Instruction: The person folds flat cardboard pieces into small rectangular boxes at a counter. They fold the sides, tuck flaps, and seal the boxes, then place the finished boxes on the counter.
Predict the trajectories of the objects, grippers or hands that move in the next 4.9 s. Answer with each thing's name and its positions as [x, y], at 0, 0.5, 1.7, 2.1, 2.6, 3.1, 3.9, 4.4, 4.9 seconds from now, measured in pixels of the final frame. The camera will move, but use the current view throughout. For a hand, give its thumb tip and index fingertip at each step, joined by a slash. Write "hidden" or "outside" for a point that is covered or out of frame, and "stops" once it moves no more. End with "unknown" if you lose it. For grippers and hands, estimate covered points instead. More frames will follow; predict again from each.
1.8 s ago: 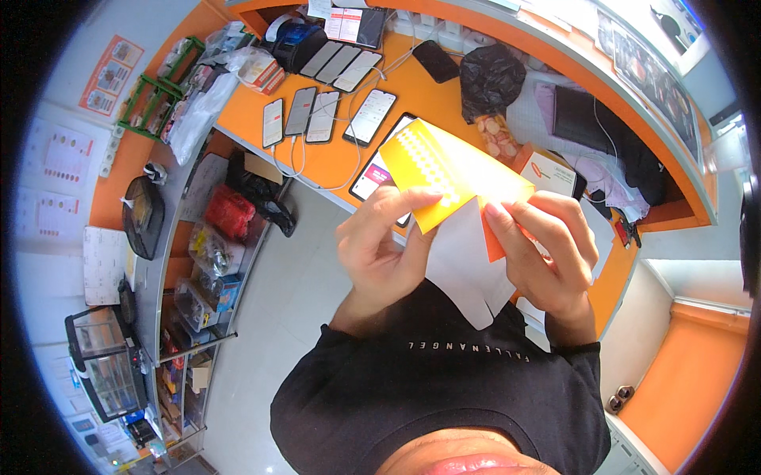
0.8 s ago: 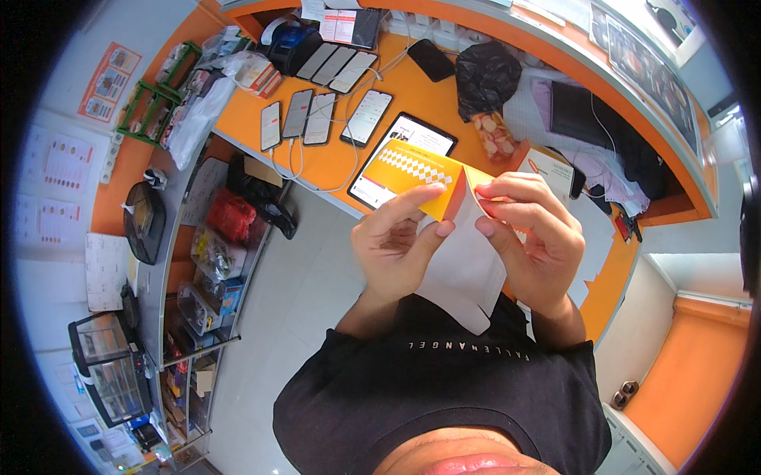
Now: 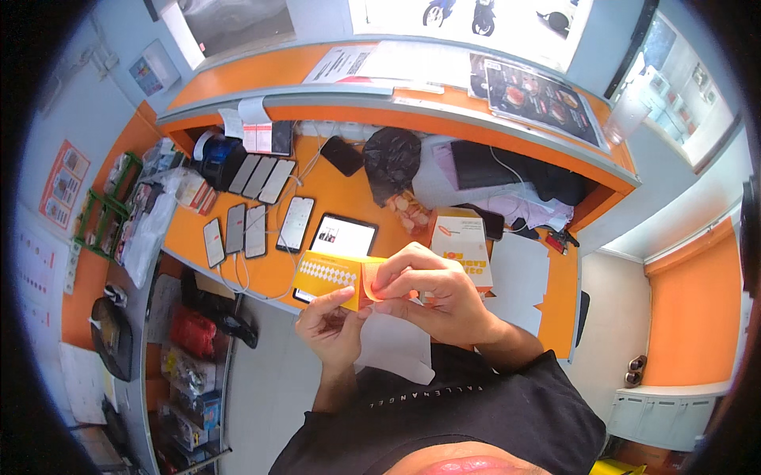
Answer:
yellow, orange and white cardboard box: [369, 303] [365, 307] [314, 281] [336, 308] [358, 325] [360, 324] [352, 291] [361, 293] [365, 295]
left hand: [366, 302]/[343, 288] [360, 304]/[345, 292] [312, 338]/[259, 311] [304, 289]/[303, 274] [323, 300]/[324, 275] [330, 307]/[332, 283] [313, 311]/[302, 301] [322, 304]/[316, 294] [327, 302]/[324, 296]
right hand: [380, 311]/[386, 303] [381, 313]/[381, 302] [388, 268]/[369, 259] [365, 259]/[373, 213] [345, 275]/[327, 272] [353, 287]/[351, 277] [339, 286]/[343, 272] [343, 305]/[340, 293] [351, 297]/[347, 284]

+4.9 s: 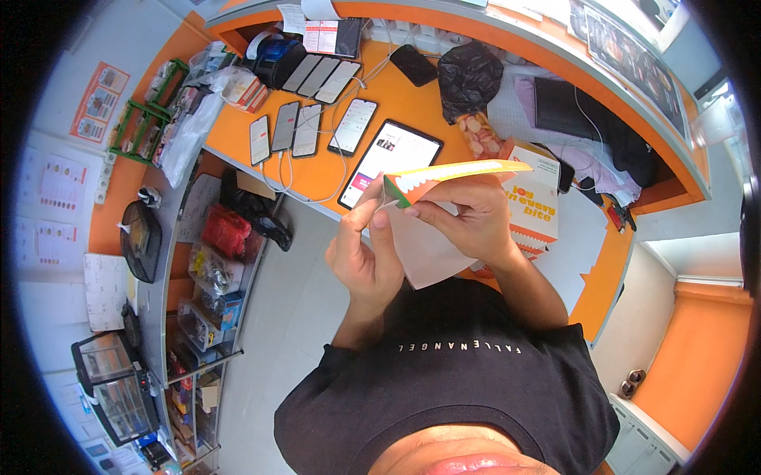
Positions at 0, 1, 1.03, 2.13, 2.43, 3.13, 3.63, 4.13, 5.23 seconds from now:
yellow, orange and white cardboard box: [426, 211] [416, 203] [426, 208] [415, 224] [417, 235] [422, 230] [429, 249] [433, 244] [414, 177]
left hand: [381, 211]/[379, 204] [391, 217]/[392, 185] [385, 219]/[390, 189] [343, 203]/[363, 184] [362, 190]/[378, 189] [331, 185]/[364, 158] [354, 198]/[385, 175] [362, 190]/[383, 181] [408, 189]/[385, 170]
right hand: [410, 210]/[408, 195] [406, 230]/[405, 213] [406, 228]/[405, 213] [427, 199]/[437, 204] [436, 177]/[443, 143] [446, 169]/[439, 143] [432, 187]/[445, 179] [441, 183]/[447, 173] [433, 215]/[444, 181]

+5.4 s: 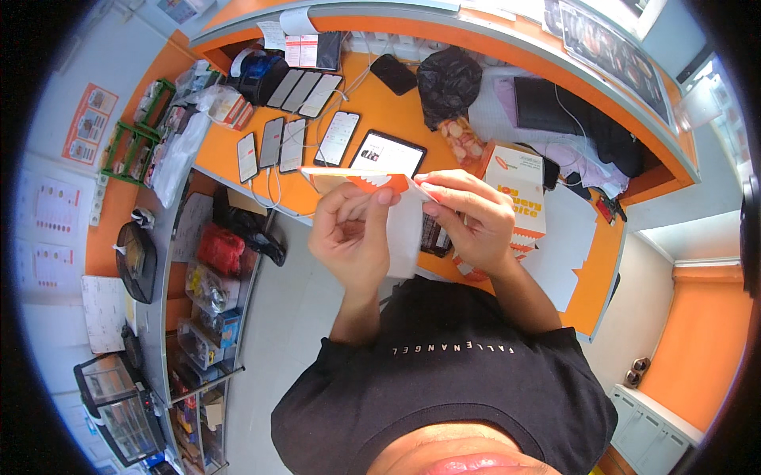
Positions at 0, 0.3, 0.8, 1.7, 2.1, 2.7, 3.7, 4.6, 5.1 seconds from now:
yellow, orange and white cardboard box: [395, 199] [393, 198] [388, 209] [396, 207] [419, 215] [448, 191] [552, 128] [499, 215] [495, 219]
stack of folded printed cardboard boxes: [515, 196] [515, 196] [515, 196] [515, 196] [515, 196] [515, 196] [515, 196] [515, 196] [501, 221]
left hand: [383, 194]/[360, 180] [393, 201]/[378, 187] [387, 216]/[378, 202] [410, 232]/[403, 197] [421, 238]/[421, 206] [402, 206]/[404, 195] [513, 258]/[522, 229] [445, 250]/[443, 230] [474, 233]/[466, 208]
right hand: [420, 210]/[424, 190] [419, 208]/[421, 192] [415, 223]/[406, 206] [414, 221]/[423, 211] [435, 208]/[446, 180] [477, 168]/[492, 150] [564, 156]/[567, 153] [506, 277]/[501, 261] [490, 248]/[517, 232]

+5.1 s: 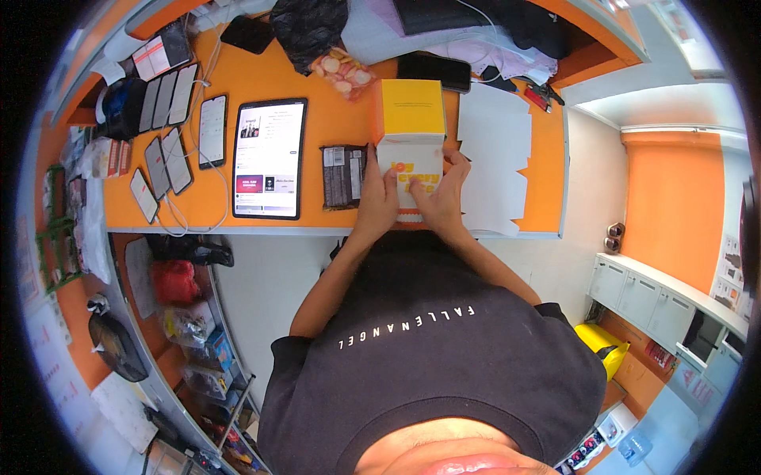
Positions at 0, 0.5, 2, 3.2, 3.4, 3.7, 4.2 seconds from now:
yellow, orange and white cardboard box: [410, 145] [411, 148] [433, 141] [420, 140] [421, 135] [442, 141] [551, 174]
stack of folded printed cardboard boxes: [410, 164] [410, 164] [436, 163] [440, 172] [444, 174] [484, 192] [570, 205]
left hand: [392, 169]/[374, 144] [392, 171]/[372, 147] [413, 167]/[403, 144] [405, 163]/[390, 143] [404, 156]/[397, 140] [425, 171]/[419, 142] [482, 218]/[483, 194]
right hand: [416, 179]/[441, 151] [414, 176]/[433, 147] [427, 153]/[441, 143] [418, 158]/[462, 138] [420, 155]/[440, 137] [450, 170]/[465, 142] [552, 189]/[549, 179]

